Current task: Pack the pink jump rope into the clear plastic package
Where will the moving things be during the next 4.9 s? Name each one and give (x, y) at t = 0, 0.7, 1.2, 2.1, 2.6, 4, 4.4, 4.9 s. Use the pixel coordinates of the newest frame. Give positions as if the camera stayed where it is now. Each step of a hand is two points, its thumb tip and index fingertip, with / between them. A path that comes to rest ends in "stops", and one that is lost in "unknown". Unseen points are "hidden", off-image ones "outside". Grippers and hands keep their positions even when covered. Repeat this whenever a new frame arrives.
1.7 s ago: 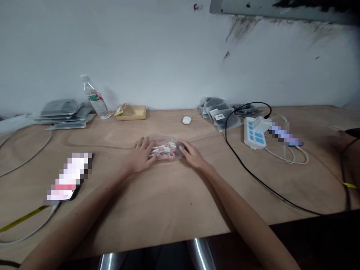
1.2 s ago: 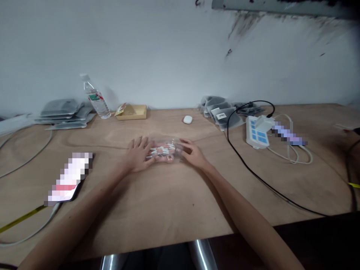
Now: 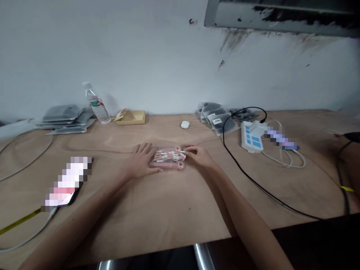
pink and white jump rope: (168, 158) (172, 159) (185, 151) (157, 161) (160, 162) stops
clear plastic package: (159, 158) (157, 157) (147, 147) (157, 134) stops
left hand: (162, 170)/(159, 149) (159, 167)/(154, 146) (148, 150)/(144, 144) (152, 153)/(156, 148) (156, 169)/(157, 155) (155, 170)/(148, 150) stops
right hand: (183, 152)/(181, 153) (178, 169)/(175, 148) (188, 161)/(185, 145) (160, 174)/(156, 153) (163, 175)/(162, 151) (168, 173)/(171, 150) (167, 172)/(170, 149) (172, 166)/(171, 150)

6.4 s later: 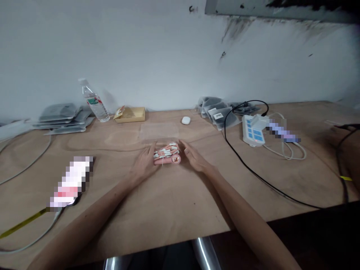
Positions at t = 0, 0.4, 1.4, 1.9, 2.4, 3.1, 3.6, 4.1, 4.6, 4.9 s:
pink and white jump rope: (166, 154) (162, 154) (161, 159) (161, 160) (163, 160) stops
left hand: (160, 161)/(159, 144) (165, 156)/(171, 159) (162, 157)/(173, 160) (165, 164)/(173, 163) (167, 163)/(173, 162) (167, 163)/(175, 162) stops
right hand: (184, 148)/(177, 140) (167, 130)/(154, 139) (161, 140)/(152, 136) (160, 132)/(146, 143) (162, 137)/(150, 140) unknown

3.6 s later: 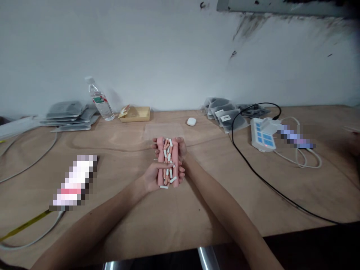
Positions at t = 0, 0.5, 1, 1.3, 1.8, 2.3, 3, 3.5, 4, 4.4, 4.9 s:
pink and white jump rope: (168, 163) (169, 163) (168, 162) (169, 162) (165, 146) (171, 160) (168, 158) stops
left hand: (174, 166)/(180, 164) (174, 167)/(181, 165) (172, 166)/(179, 165) (175, 167)/(182, 166) (164, 156)/(162, 154) (173, 169)/(168, 155) (169, 165)/(167, 149) (162, 163)/(162, 149) (162, 162)/(160, 148) (163, 163)/(161, 149) (164, 165)/(161, 150)
right hand: (169, 135)/(155, 139) (172, 137)/(158, 139) (169, 135)/(154, 141) (173, 135)/(158, 138) (183, 136)/(176, 132) (179, 159)/(174, 149) (178, 163)/(173, 150) (179, 165)/(176, 146) (178, 165)/(176, 145) (177, 170)/(178, 145) (177, 169)/(178, 144)

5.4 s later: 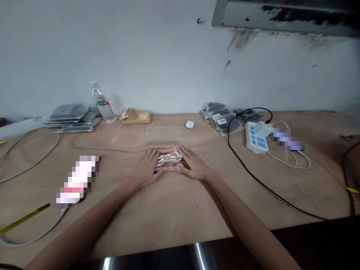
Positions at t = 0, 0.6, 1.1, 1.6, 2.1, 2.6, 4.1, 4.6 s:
pink and white jump rope: (169, 160) (169, 160) (180, 161) (181, 162) (182, 162) (181, 159) (181, 159) (177, 159)
clear plastic package: (163, 133) (163, 133) (157, 142) (147, 145) (149, 156) (157, 159) stops
left hand: (165, 168)/(163, 151) (161, 154)/(159, 143) (152, 150)/(152, 141) (149, 147)/(143, 139) (149, 155)/(151, 143) (160, 159)/(156, 146) (163, 169)/(156, 147) (165, 172)/(157, 148)
right hand: (177, 168)/(176, 147) (172, 171)/(170, 153) (186, 170)/(181, 154) (185, 170)/(182, 156) (185, 170)/(180, 155) (183, 164)/(181, 150) (182, 164)/(177, 154) (177, 165)/(177, 151)

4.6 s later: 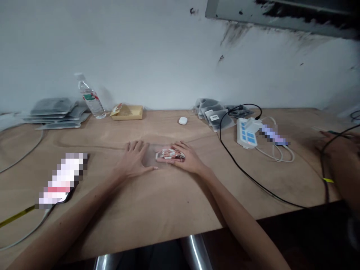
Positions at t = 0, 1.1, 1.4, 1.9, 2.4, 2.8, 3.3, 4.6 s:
pink and white jump rope: (170, 155) (160, 156) (161, 157) (161, 159) (158, 158) (158, 158) (158, 159) (155, 156)
right hand: (170, 161)/(170, 147) (170, 164)/(168, 145) (176, 166)/(172, 145) (174, 168)/(171, 147) (168, 166)/(166, 152) (175, 163)/(174, 148) (173, 161)/(170, 150) (171, 164)/(166, 148)

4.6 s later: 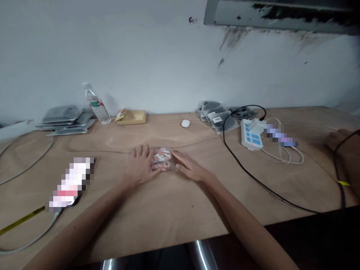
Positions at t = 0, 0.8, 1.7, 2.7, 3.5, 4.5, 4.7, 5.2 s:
clear plastic package: (154, 160) (155, 160) (165, 160) stops
left hand: (164, 168)/(154, 151) (164, 169)/(154, 150) (148, 161)/(151, 150) (149, 163)/(151, 151) stops
right hand: (174, 167)/(168, 151) (167, 172)/(169, 151) (178, 156)/(173, 147) (179, 161)/(173, 148) stops

